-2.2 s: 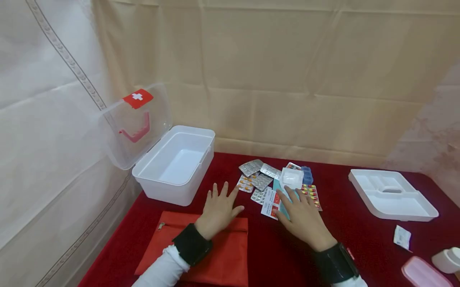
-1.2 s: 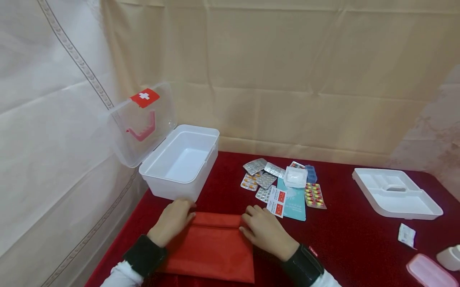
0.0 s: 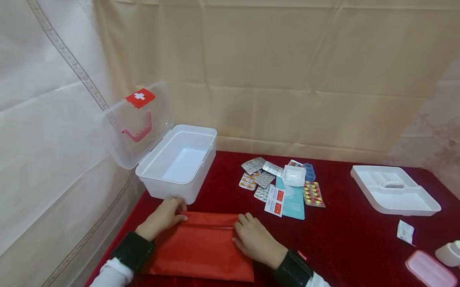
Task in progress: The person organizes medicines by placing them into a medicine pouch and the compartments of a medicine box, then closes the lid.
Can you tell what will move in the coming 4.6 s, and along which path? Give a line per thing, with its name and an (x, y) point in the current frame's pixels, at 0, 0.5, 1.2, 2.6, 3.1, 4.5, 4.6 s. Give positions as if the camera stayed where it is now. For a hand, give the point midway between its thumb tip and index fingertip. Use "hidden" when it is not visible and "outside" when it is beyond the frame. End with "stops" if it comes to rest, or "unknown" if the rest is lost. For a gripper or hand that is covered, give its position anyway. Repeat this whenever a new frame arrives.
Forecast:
red zippered medicine pouch: (201, 246) (201, 245) (200, 246) (205, 217) (210, 206) (218, 206) (218, 206)
left hand: (187, 216) (187, 215) (187, 212) (179, 196) (181, 195) (207, 185) (209, 182)
right hand: (235, 236) (233, 231) (233, 231) (237, 203) (239, 183) (235, 189) (235, 192)

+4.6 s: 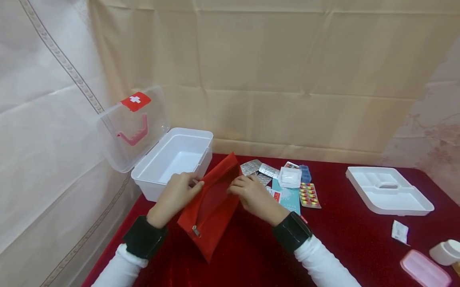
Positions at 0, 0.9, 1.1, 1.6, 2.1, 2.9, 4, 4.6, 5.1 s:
white and red medicine sachet: (275, 196) (275, 196) (275, 196) (275, 196) (268, 205) (269, 212) (265, 201) (267, 173) (234, 173)
right hand: (231, 194) (241, 201) (240, 199) (259, 189) (267, 202) (267, 203) (270, 193) (269, 171) (242, 168)

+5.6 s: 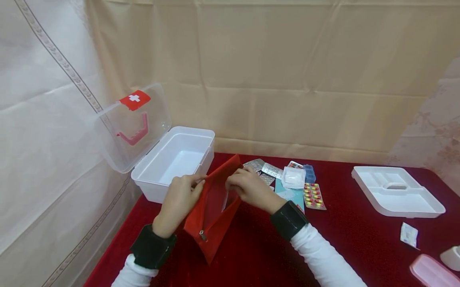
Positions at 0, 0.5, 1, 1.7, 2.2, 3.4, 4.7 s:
silver pill blister pack: (267, 179) (267, 179) (267, 179) (267, 179) (261, 183) (262, 189) (263, 169)
right hand: (230, 189) (238, 196) (237, 194) (254, 181) (264, 187) (262, 190) (269, 168)

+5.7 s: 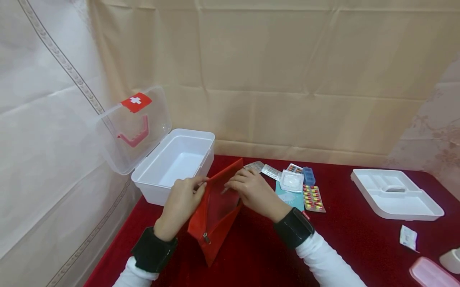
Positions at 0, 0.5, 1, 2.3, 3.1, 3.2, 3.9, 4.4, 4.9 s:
silver pill blister pack: (228, 190) (230, 201) (235, 202) (239, 199) stops
small silver blister pack of white tablets: hidden hidden hidden (261, 196) (259, 199) (259, 199) (257, 198) (261, 191) (262, 179)
right hand: (230, 189) (232, 197) (237, 202) (264, 190) (261, 196) (261, 195) (260, 197) (269, 190) (272, 179)

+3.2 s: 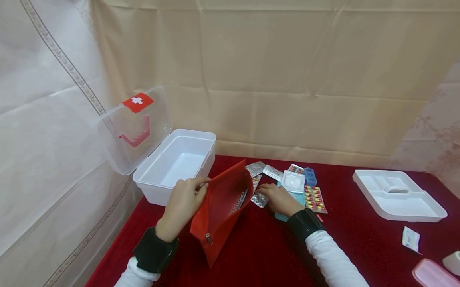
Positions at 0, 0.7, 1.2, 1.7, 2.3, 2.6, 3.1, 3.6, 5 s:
small silver blister pack of white tablets: (260, 199) (258, 198) (263, 191) (264, 179) (239, 186) (230, 196) (233, 204) (237, 206) (232, 209)
right hand: (262, 196) (262, 198) (270, 190) (273, 180) (247, 184) (236, 191) (235, 196) (240, 200) (280, 201)

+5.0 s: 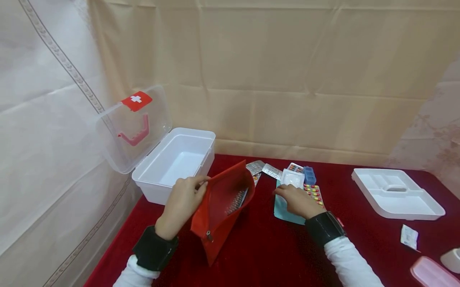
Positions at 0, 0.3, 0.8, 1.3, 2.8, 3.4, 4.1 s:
flat teal packet: (285, 208) (284, 207) (281, 202) (274, 202) (271, 177) (258, 172) (233, 198)
right hand: (280, 200) (284, 204) (271, 205) (269, 202) (284, 179) (271, 169) (240, 189)

